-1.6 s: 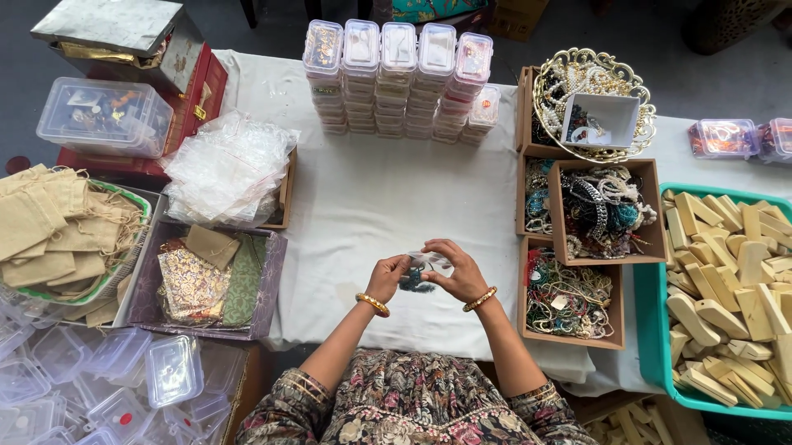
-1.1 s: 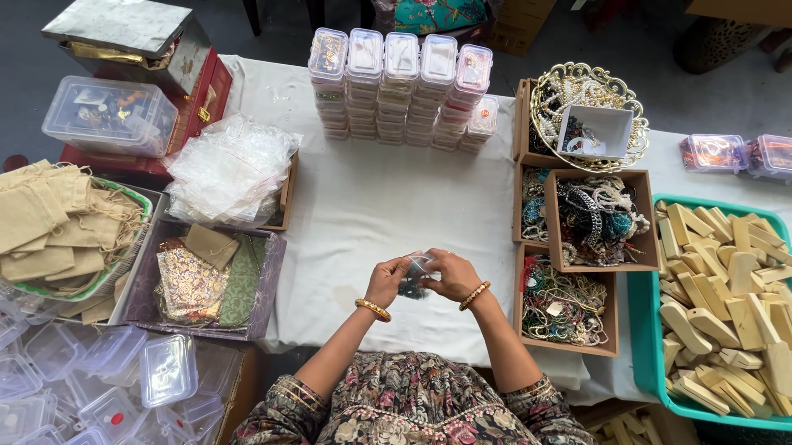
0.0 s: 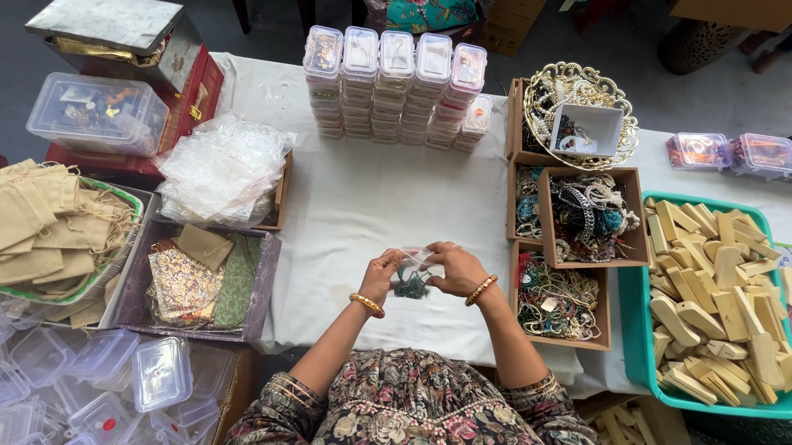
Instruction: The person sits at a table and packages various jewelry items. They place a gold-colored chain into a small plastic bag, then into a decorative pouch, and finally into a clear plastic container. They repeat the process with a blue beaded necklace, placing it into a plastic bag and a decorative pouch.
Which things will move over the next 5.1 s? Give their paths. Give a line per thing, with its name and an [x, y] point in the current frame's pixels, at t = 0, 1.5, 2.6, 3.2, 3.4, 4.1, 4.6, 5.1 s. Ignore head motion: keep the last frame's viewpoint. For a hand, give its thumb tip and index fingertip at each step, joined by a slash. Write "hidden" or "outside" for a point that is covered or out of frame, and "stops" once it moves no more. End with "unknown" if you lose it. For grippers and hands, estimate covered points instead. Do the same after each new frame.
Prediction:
small clear plastic bag with blue beaded necklace: [412, 276] [401, 276] [404, 255] [408, 253] [403, 266] [387, 288] [392, 289] [386, 294]
left hand: [402, 254]/[413, 258] [391, 280]/[387, 276] [391, 245]/[391, 246] [388, 246]/[388, 246] [396, 248]/[388, 233] [385, 264]/[382, 256] [388, 267]/[386, 265] [386, 270]/[384, 259]
right hand: [427, 285]/[422, 270] [410, 284]/[416, 281] [423, 261]/[423, 260] [417, 256]/[414, 253] [407, 266]/[407, 265] [393, 275]/[388, 276] [392, 272]/[395, 269] [388, 273]/[390, 267]

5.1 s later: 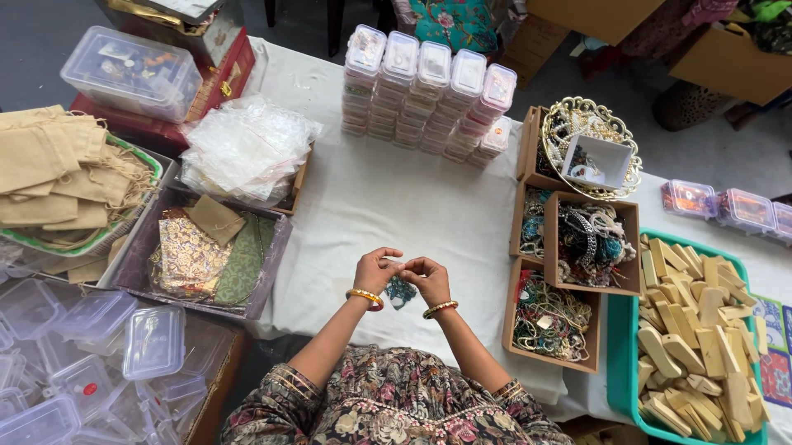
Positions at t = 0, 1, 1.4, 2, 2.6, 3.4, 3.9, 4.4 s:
small clear plastic bag with blue beaded necklace: [398, 289] [367, 255] [373, 242] [382, 260] [456, 294] [464, 292] [444, 295] hidden
white and gold patterned pouch: [192, 255] [192, 255] [192, 255] [187, 236] [419, 264] [420, 250] [426, 248] [420, 258]
left hand: [403, 266]/[401, 255] [279, 245]/[280, 241] [156, 230]/[152, 225] [171, 242]/[155, 221] [413, 242]/[412, 223] [432, 283]/[429, 281] [441, 276]/[440, 275] [439, 295]/[444, 291]
right hand: [403, 270]/[405, 264] [377, 250]/[376, 249] [383, 237]/[383, 236] [391, 255]/[390, 253] [467, 293]/[466, 289] [471, 294]/[471, 292] [452, 299]/[452, 292] [448, 284]/[449, 281]

